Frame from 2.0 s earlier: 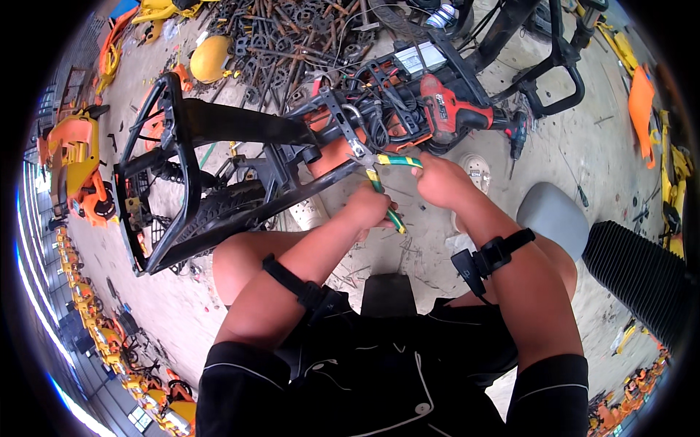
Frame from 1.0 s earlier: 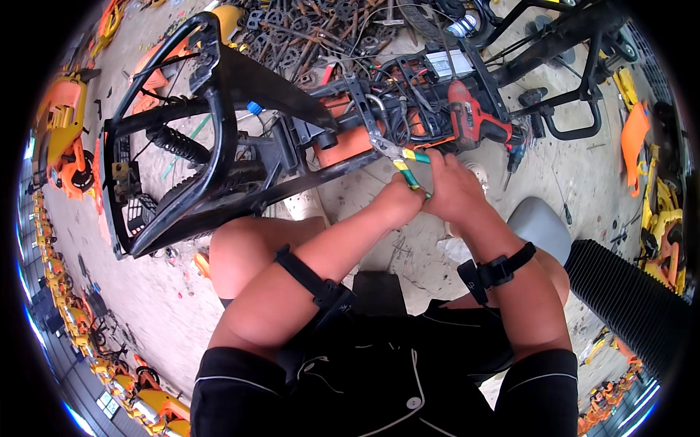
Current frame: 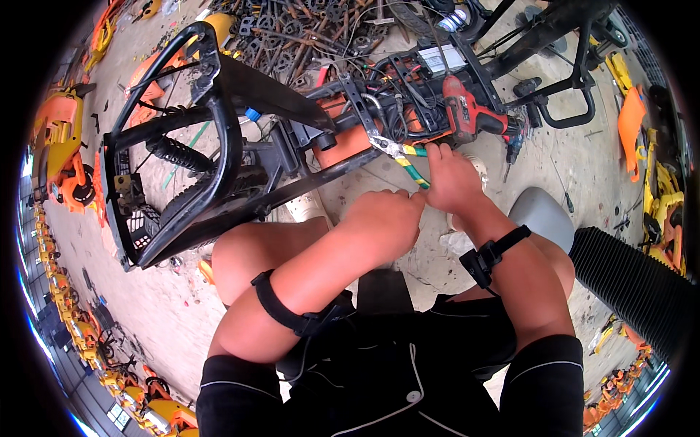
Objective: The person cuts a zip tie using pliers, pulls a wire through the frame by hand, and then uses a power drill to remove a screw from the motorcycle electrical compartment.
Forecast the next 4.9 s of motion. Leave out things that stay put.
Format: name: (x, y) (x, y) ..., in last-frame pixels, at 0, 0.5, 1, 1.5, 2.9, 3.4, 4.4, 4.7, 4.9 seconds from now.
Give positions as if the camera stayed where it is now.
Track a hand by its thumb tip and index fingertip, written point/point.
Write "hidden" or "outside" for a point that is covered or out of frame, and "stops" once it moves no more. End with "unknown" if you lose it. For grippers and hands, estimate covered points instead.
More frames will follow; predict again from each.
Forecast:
left hand: (411, 222)/(411, 207) (423, 223)/(423, 207) (418, 224)/(423, 208) (422, 228)/(429, 208) (421, 227)/(425, 208) (421, 226)/(423, 212) (422, 223)/(425, 211) (425, 218)/(424, 203) (425, 225)/(426, 210)
right hand: (432, 186)/(432, 147) (414, 193)/(423, 173) (429, 184)/(431, 155) (436, 180)/(434, 147) (423, 193)/(428, 166) (422, 191)/(428, 170) (415, 199)/(424, 177) (430, 186)/(431, 150) (437, 182)/(430, 141)

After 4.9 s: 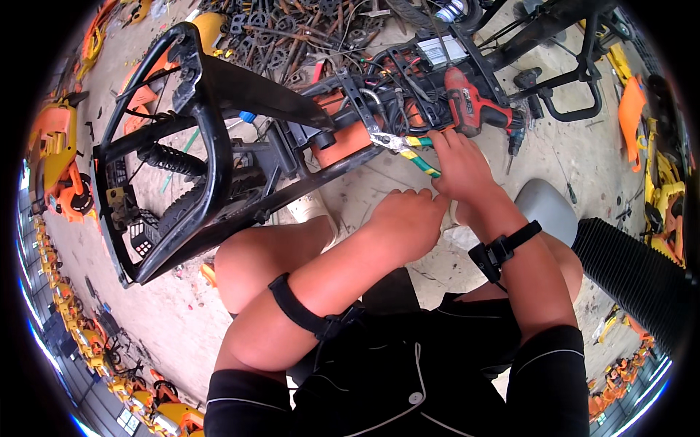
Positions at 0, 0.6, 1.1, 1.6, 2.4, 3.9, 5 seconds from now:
green and yellow handled cutting pliers: (409, 146) (404, 155) (409, 147) (404, 158) (387, 155) (395, 149) (400, 144)
left hand: (430, 224)/(431, 208) (432, 216)/(429, 200) (429, 220)/(428, 205) (445, 218)/(439, 203) (160, 139)/(142, 113) (229, 96)/(222, 134) (231, 99)/(223, 137)
right hand: (441, 178)/(433, 136) (426, 188)/(431, 160) (440, 177)/(434, 133) (420, 182)/(429, 167) (386, 192)/(410, 170) (403, 182)/(417, 156) (423, 171)/(427, 147)

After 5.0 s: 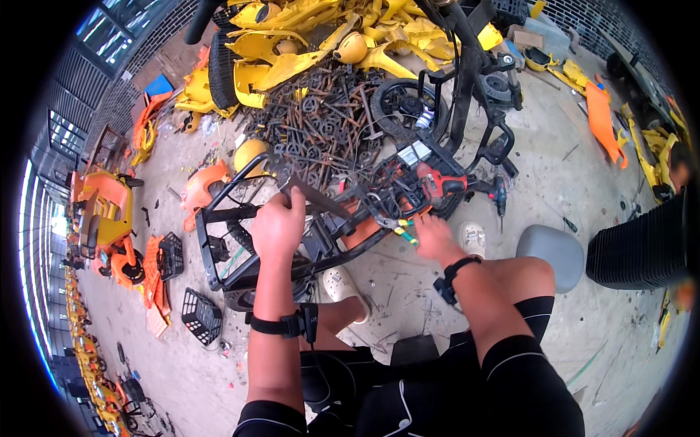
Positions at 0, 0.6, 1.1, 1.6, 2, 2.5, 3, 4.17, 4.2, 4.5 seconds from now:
green and yellow handled cutting pliers: (400, 226) (399, 230) (388, 238) (398, 226) (389, 234) (398, 228) (414, 220) (403, 235) (404, 234) (415, 224)
right hand: (421, 243)/(419, 224) (414, 251)/(417, 228) (383, 266)/(403, 249) (414, 247)/(415, 224) (397, 259)/(407, 238) (414, 251)/(417, 225) (435, 235)/(434, 211) (408, 260)/(422, 246) (408, 260)/(423, 245) (432, 241)/(434, 220)

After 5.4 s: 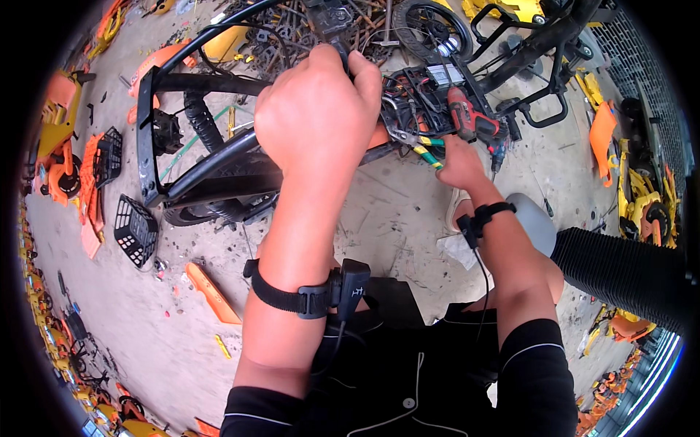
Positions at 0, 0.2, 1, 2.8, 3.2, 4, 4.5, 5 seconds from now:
green and yellow handled cutting pliers: (421, 144) (420, 149) (420, 149) (405, 160) (420, 151) (420, 149) (400, 161) (420, 149)
right hand: (442, 167)/(445, 142) (438, 174)/(443, 152) (436, 173)/(442, 150) (410, 190)/(427, 174) (433, 178)/(441, 155) (435, 176)/(442, 153) (391, 191)/(415, 182) (435, 178)/(444, 150)

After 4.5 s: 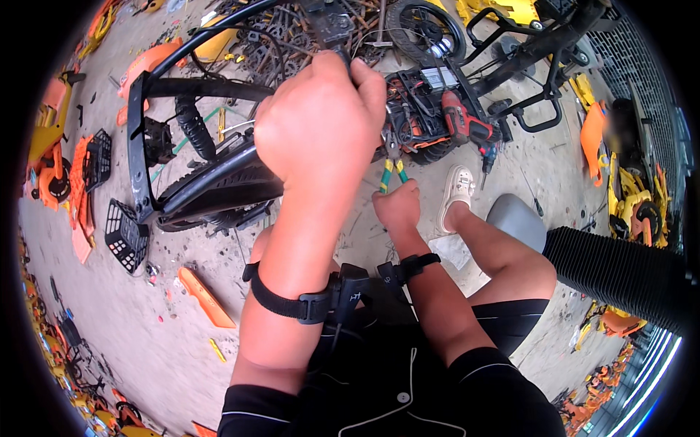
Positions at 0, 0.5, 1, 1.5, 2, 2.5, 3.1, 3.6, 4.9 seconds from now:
green and yellow handled cutting pliers: (394, 165) (413, 152) (401, 162) (399, 163) (402, 158) (388, 160) (428, 122) (467, 84) (451, 91)
left hand: (356, 64)/(334, 87) (357, 66)/(333, 89) (350, 68)/(328, 92) (346, 67)/(323, 92) (342, 63)/(316, 92) (324, 62)/(303, 92) (387, 131)/(400, 115) (378, 140)/(366, 139) (378, 145)/(377, 135)
right hand: (384, 194)/(408, 185) (428, 181)/(437, 154) (402, 192)/(423, 169) (399, 193)/(418, 173) (409, 190)/(426, 163) (380, 198)/(405, 179) (456, 133)/(461, 123) (485, 99)/(488, 91) (478, 105)/(479, 96)

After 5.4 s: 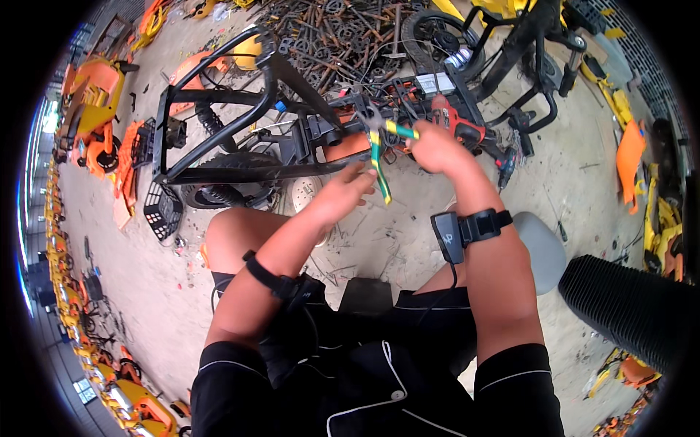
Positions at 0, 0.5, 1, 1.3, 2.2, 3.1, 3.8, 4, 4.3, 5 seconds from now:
green and yellow handled cutting pliers: (383, 133) (391, 163) (391, 164) (395, 163) (385, 165) (387, 166) (404, 158) (395, 164) (380, 164) (401, 164)
left hand: (375, 170)/(371, 168) (388, 190)/(384, 181) (391, 192)/(387, 181) (394, 192)/(392, 178) (233, 101)/(234, 88) (251, 89)/(255, 82) (250, 91)/(254, 86) (252, 89)/(255, 83) (257, 87)/(260, 82) (261, 86)/(262, 86)
right hand: (409, 141)/(415, 135) (410, 171)/(417, 167) (394, 189)/(410, 176) (395, 204)/(417, 170) (370, 199)/(402, 186) (374, 199)/(403, 185) (413, 185)/(426, 159) (392, 193)/(414, 178) (354, 182)/(385, 187) (396, 195)/(421, 176)

